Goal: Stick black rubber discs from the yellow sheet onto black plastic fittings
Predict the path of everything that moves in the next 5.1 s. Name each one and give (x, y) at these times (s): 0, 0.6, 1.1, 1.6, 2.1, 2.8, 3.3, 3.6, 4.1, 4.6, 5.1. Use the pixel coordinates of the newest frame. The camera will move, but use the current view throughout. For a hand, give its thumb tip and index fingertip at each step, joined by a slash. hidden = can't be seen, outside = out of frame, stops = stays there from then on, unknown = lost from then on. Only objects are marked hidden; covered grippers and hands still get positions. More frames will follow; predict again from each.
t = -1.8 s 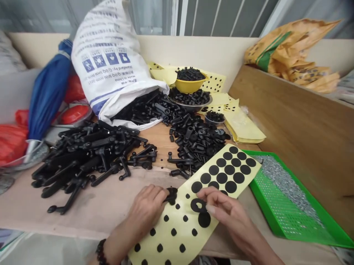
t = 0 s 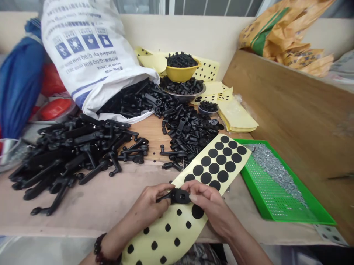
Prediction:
black plastic crank fitting: (169, 196) (169, 197) (168, 199) (168, 199) (167, 200) (153, 220) hidden hidden hidden hidden hidden
black plastic crank fitting: (132, 158) (132, 158) (132, 158) (132, 158) (132, 158) (132, 158) (132, 158) (132, 158) (132, 158) (131, 156) (156, 178)
black rubber disc: (183, 197) (180, 197) (179, 198) (179, 199) (178, 199) (162, 218) hidden hidden hidden hidden hidden
black rubber disc: (197, 211) (197, 211) (197, 211) (197, 211) (197, 211) (197, 211) (197, 211) (196, 209) (197, 210) (186, 212) (181, 194)
left hand: (168, 201)/(178, 188) (168, 201)/(179, 190) (167, 203)/(181, 192) (173, 201)/(181, 192) (171, 201)/(179, 193) (159, 223)/(164, 208) unknown
right hand: (190, 196)/(194, 202) (187, 196)/(192, 202) (185, 198)/(191, 202) (184, 198)/(190, 202) (184, 198)/(189, 202) (168, 230)/(159, 211) (207, 208)/(198, 208) (206, 207)/(199, 210) (204, 212)/(203, 221) (194, 208)/(200, 219) (188, 194)/(192, 200)

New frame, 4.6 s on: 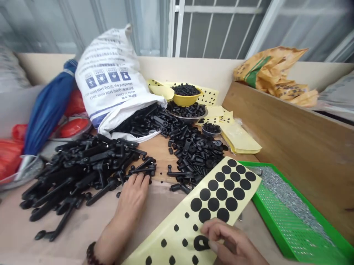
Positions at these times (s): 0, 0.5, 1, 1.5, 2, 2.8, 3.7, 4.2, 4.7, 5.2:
black plastic crank fitting: (142, 175) (167, 200) (159, 182) (182, 213) (183, 224) (185, 224) (185, 223) (184, 227) hidden hidden
black plastic crank fitting: hidden (150, 182) (151, 191) (152, 201) stops
black rubber disc: (201, 243) (197, 219) (196, 209) (198, 212) (197, 216) (196, 220) (196, 223) (191, 226) hidden hidden
left hand: (141, 187)/(149, 178) (166, 203)/(171, 198) (164, 187)/(163, 176) (189, 219)/(192, 203) (179, 212)/(185, 207) (187, 215)/(196, 214) (192, 222)/(193, 218) (191, 229)/(190, 220) unknown
right hand: (210, 239)/(218, 253) (202, 221)/(208, 229) (202, 212)/(205, 218) (204, 213)/(207, 221) (202, 217)/(206, 224) (200, 220)/(205, 226) (204, 218)/(197, 223) (194, 221)/(182, 217) (206, 210)/(203, 207) (204, 220)/(205, 221)

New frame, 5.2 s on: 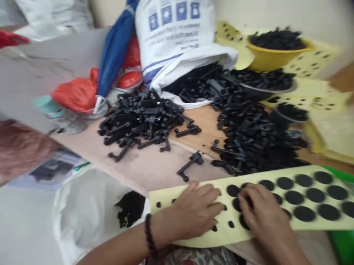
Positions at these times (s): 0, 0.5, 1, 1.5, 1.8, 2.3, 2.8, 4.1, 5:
yellow sheet of rubber discs: (249, 206) (237, 195) (246, 193) stops
black rubber disc: (233, 191) (233, 191) (233, 191) (233, 191) (233, 191) (233, 191) (233, 191) (231, 183) (243, 179)
left hand: (219, 221)/(219, 212) (222, 192)/(226, 189) (223, 192)/(228, 186) (224, 192)/(228, 187) (224, 193)/(228, 187) (224, 193)/(227, 188) (223, 193)/(228, 186) (216, 189)/(218, 195) (210, 188)/(217, 196)
right hand: (242, 195)/(242, 197) (245, 186)/(235, 185) (248, 185)/(238, 183) (245, 185)/(236, 184) (243, 184)/(237, 186) (243, 186)/(234, 184) (242, 183)/(235, 187) (234, 187)/(231, 191) (251, 181)/(249, 188)

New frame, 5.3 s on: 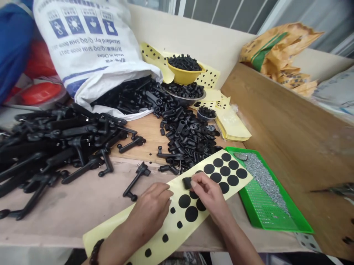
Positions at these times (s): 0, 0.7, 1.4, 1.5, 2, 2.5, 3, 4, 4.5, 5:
yellow sheet of rubber discs: (176, 206) (176, 206) (176, 206) (176, 206) (176, 206) (188, 208) stops
black plastic crank fitting: (136, 181) (136, 181) (136, 181) (136, 181) (136, 181) (136, 181) (136, 181) (155, 213) (162, 205) (166, 203)
black rubber disc: (187, 183) (175, 193) (181, 190) (179, 190) (191, 187) (178, 197) (177, 201) (185, 192) (185, 193) (179, 196)
left hand: (168, 198)/(175, 202) (162, 198)/(169, 202) (168, 199)/(177, 195) (169, 200)/(176, 198) (171, 196)/(173, 204) (173, 199)/(171, 208) (170, 201)/(171, 212) (176, 200)/(170, 187) (178, 198)/(174, 186) (172, 208)/(180, 188)
right hand: (192, 181)/(194, 189) (183, 200)/(174, 205) (187, 192)/(184, 197) (185, 192)/(182, 197) (200, 197)/(194, 199) (184, 205)/(178, 206) (187, 197)/(187, 205) (192, 189)/(193, 197) (190, 190)/(191, 198) (188, 192)/(189, 202)

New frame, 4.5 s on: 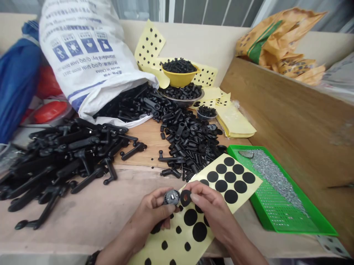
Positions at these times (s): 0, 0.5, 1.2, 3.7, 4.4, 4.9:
yellow sheet of rubber discs: (190, 212) (190, 212) (190, 212) (190, 212) (185, 221) (187, 215)
black rubber disc: (185, 197) (180, 201) (178, 201) hidden hidden hidden
black rubber disc: (190, 217) (190, 217) (190, 217) (190, 217) (192, 218) (188, 236)
left hand: (178, 203)/(175, 190) (174, 213)/(182, 192) (175, 212)/(183, 195) (161, 255)/(173, 237) (185, 230)/(192, 218) (140, 180)/(147, 168)
right hand: (190, 194)/(193, 202) (188, 196)/(191, 206) (187, 198)/(190, 208) (199, 216)/(193, 216) (200, 215)/(198, 225) (204, 233)/(200, 241)

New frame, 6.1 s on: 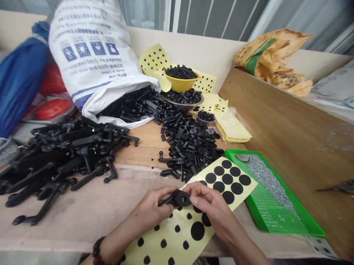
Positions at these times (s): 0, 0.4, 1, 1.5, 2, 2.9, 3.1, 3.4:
left hand: (173, 209)/(185, 191) (170, 211)/(186, 192) (171, 210)/(184, 194) (178, 204)/(183, 198) (177, 203)/(181, 202) unknown
right hand: (190, 198)/(194, 204) (190, 201)/(194, 205) (187, 204)/(191, 208) (187, 203)/(190, 209) (189, 196)/(183, 202) unknown

